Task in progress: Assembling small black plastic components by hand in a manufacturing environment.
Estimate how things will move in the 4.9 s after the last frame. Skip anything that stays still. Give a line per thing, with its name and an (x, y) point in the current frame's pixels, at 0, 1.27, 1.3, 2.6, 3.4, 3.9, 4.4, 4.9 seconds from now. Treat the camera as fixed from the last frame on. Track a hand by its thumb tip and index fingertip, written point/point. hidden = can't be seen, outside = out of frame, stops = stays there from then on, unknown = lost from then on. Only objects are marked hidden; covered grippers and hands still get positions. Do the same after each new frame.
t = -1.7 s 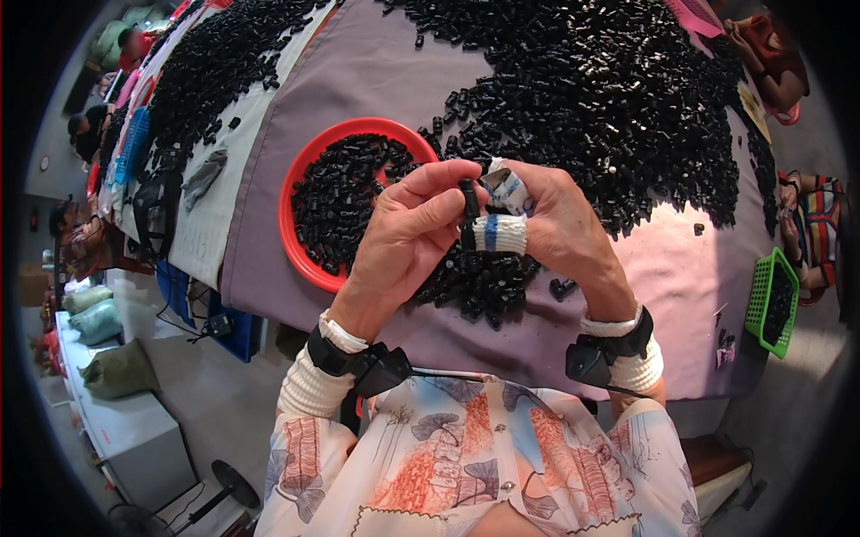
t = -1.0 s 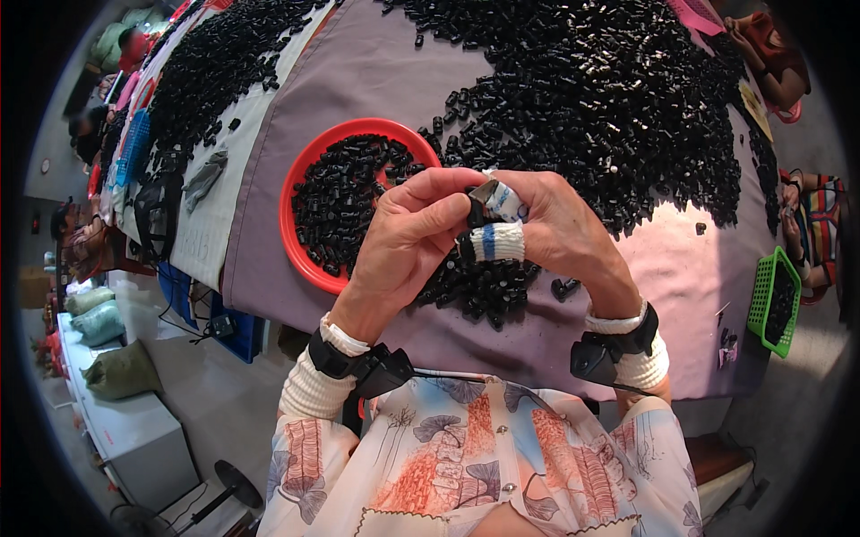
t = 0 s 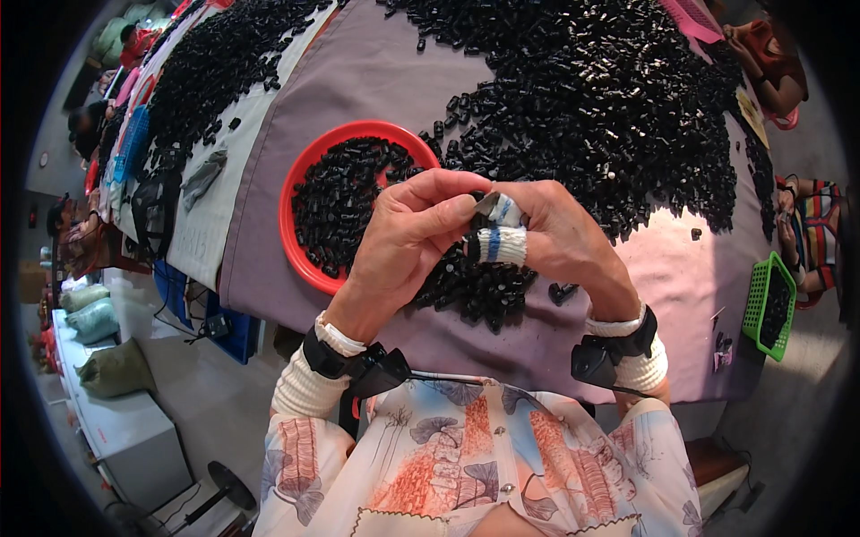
small black plastic component: hidden hidden hidden (492, 189) (484, 183) (474, 182) (468, 184) (474, 187)
small tape-wrapped trimming blade: (489, 204) (620, 176) (623, 175) (555, 174) (557, 189) (549, 173) (495, 165) (492, 172)
left hand: (464, 201)/(481, 181) (370, 186)/(371, 162) (386, 189)/(387, 165) (488, 206)/(489, 163) (468, 186)/(478, 146) (454, 178)/(469, 141) (442, 176)/(463, 144) (450, 180)/(471, 151)
right hand: (475, 244)/(486, 226) (591, 200)/(599, 207) (596, 199)/(603, 207) (510, 204)/(512, 178) (488, 217)/(502, 176) (484, 196)/(499, 165) (469, 222)/(490, 191) unknown

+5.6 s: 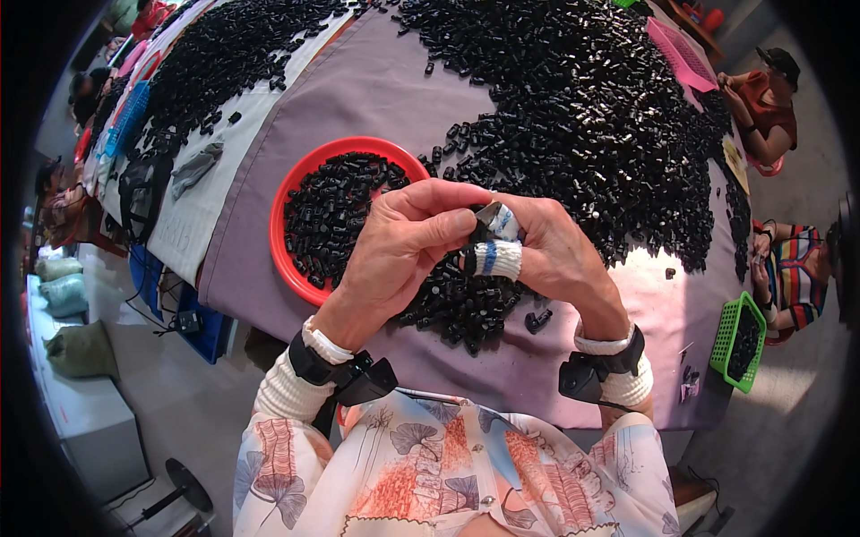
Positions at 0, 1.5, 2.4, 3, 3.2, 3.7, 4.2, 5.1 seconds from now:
small black plastic component: (480, 228) (474, 211) hidden hidden hidden hidden hidden hidden
small black plastic component: (543, 318) (543, 318) (543, 318) (508, 243) (489, 204) (480, 204) (482, 203) (487, 203)
small tape-wrapped trimming blade: (489, 213) (500, 198) (560, 196) (577, 212) (567, 204) (538, 196) (542, 203) (542, 202)
left hand: (464, 212)/(481, 188) (472, 216)/(481, 188) (505, 291)/(507, 277) (537, 279)/(539, 270) (478, 193)/(496, 191) (452, 182)/(479, 173) (457, 183)/(477, 170) (464, 181)/(479, 170)
right hand: (466, 253)/(478, 233) (473, 249)/(487, 227) (539, 231)/(545, 233) (555, 239)/(565, 245) (534, 238)/(542, 219) (486, 232)/(503, 205) (489, 229)/(499, 199) (491, 227)/(498, 210)

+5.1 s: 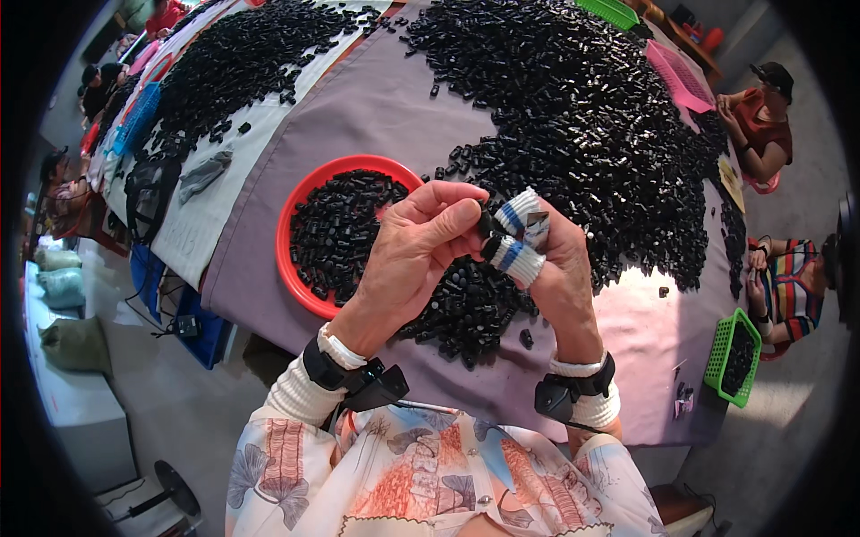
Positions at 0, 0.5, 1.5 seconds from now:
small black plastic component: (485, 222) (487, 229) (493, 242)
small tape-wrapped trimming blade: (536, 222) (524, 222) (504, 228)
left hand: (464, 201)/(479, 191) (469, 205)/(486, 201) (482, 212)/(493, 214)
right hand: (489, 244)/(495, 228) (483, 260)/(493, 243) (480, 270)/(493, 248)

